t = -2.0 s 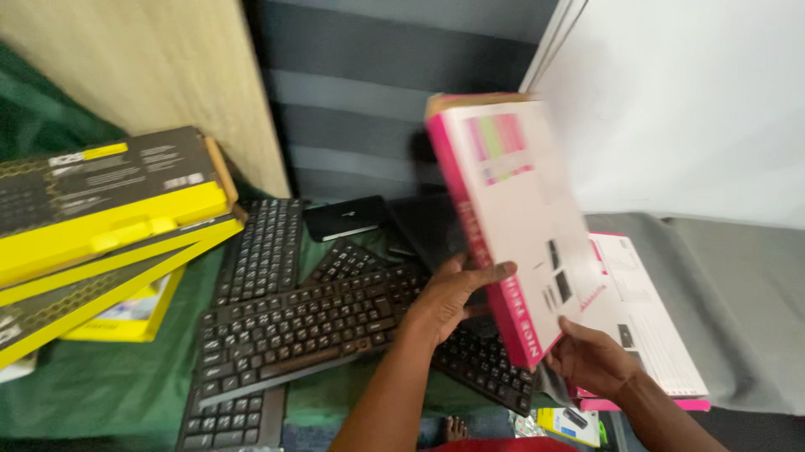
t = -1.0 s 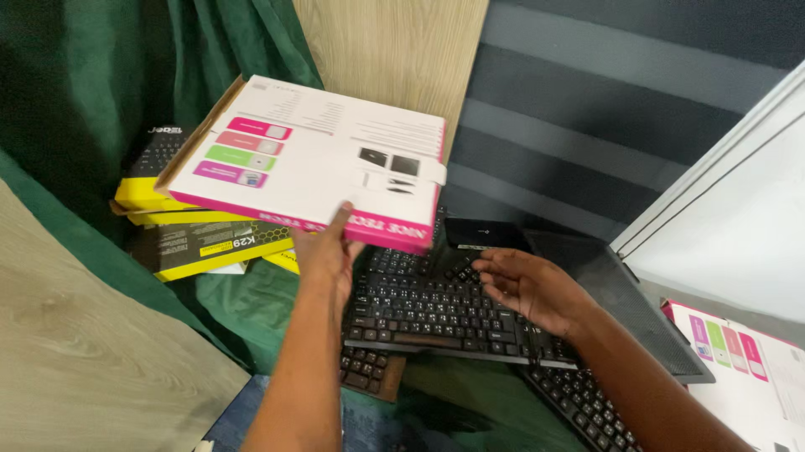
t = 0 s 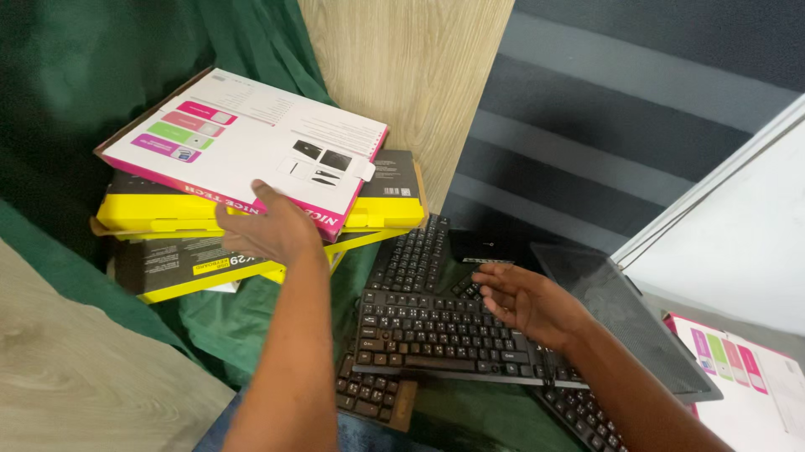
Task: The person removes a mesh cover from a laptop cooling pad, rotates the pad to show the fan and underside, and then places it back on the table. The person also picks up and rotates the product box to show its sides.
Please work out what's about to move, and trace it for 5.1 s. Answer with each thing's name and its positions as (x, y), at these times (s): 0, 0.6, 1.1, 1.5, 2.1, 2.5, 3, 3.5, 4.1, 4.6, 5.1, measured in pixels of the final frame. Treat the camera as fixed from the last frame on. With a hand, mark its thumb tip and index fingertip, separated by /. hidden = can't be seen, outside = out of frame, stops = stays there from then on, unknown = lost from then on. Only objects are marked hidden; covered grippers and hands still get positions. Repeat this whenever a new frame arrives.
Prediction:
white and pink Nice Tech box: (747, 389) (747, 389) (747, 389) (747, 389) (747, 389) (747, 389) (798, 451) (796, 451) outside outside outside
left hand: (261, 186)/(218, 209) (438, 241)/(407, 237) (610, 277)/(590, 272) (690, 337)/(673, 341) (716, 343)/(692, 337) (728, 359)/(705, 356) (722, 357)/(705, 356) (722, 357)/(703, 353) (700, 357)/(686, 358) (721, 335)/(671, 326) (648, 285)/(586, 280)
right hand: (498, 268)/(481, 269) (553, 283)/(532, 281) (645, 323)/(628, 319) (717, 380)/(714, 377) (712, 445)/(737, 449) (724, 444)/outside (714, 433)/outside (702, 428)/(734, 448) outside/(802, 428) outside (796, 361)/(765, 348)

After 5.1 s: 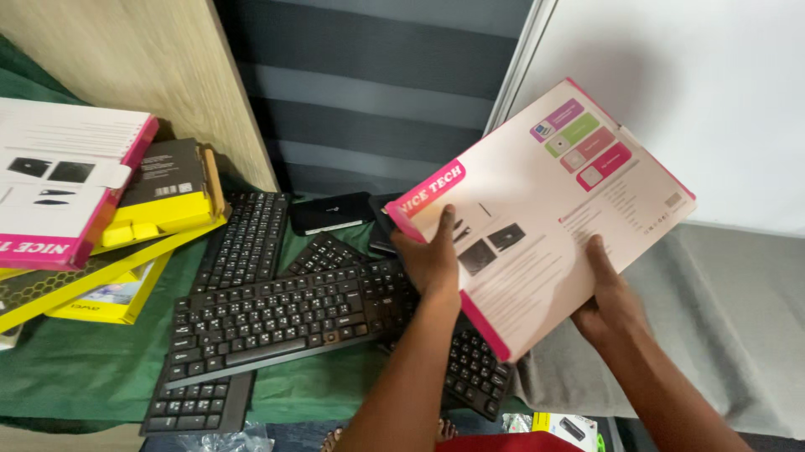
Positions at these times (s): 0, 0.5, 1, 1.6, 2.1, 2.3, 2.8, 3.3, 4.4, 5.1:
white and pink Nice Tech box: (538, 213) (424, 246) (373, 253) (369, 181) (374, 195) (367, 214) (340, 196) (331, 213) (366, 284) (352, 188)
left hand: (451, 208)/(410, 219) (349, 198)/(338, 194) (313, 194)/(305, 192) (289, 175)/(266, 170) (228, 173)/(260, 186) (243, 180)/(277, 193) (278, 258)/(292, 215) (289, 248)/(270, 248) (298, 276)/(301, 290) (286, 228)/(284, 206)
right hand: (594, 239)/(579, 234) (612, 210)/(582, 221) (510, 226)/(507, 233) (507, 188)/(513, 187) (564, 191)/(527, 199) (544, 210)/(520, 207) (510, 224)/(507, 192) (494, 231)/(495, 200) (492, 273)/(495, 283) (506, 208)/(512, 191)

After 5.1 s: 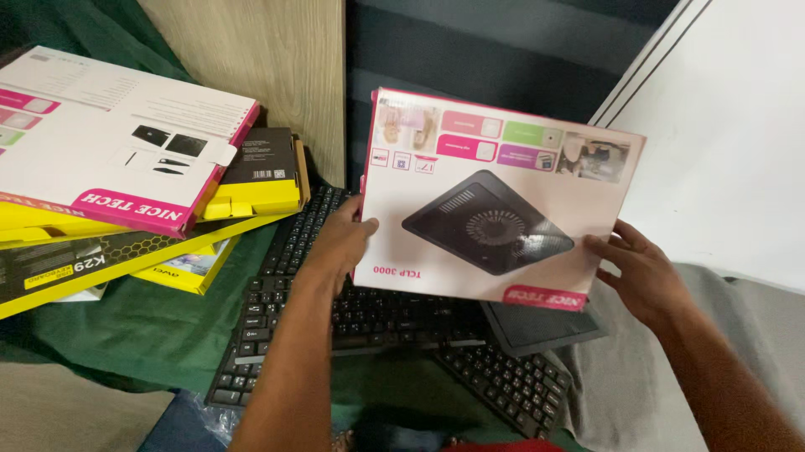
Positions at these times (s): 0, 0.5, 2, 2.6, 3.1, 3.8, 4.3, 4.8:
white and pink Nice Tech box: (493, 203) (537, 209) (465, 292) (464, 289) (488, 271) (476, 282) (466, 292) (465, 298)
left hand: (376, 223)/(371, 201) (371, 208)/(387, 202) (354, 275)/(347, 253) (356, 269)/(352, 251) (382, 257)/(383, 222) (353, 259)/(356, 248) (350, 275)/(342, 270) (366, 277)/(356, 290)
right hand: (594, 239)/(595, 222) (617, 250)/(613, 238) (588, 264)/(561, 277) (568, 262)/(552, 275) (587, 272)/(574, 284) (590, 279)/(573, 295) (575, 289)/(580, 291) (573, 299)/(569, 293)

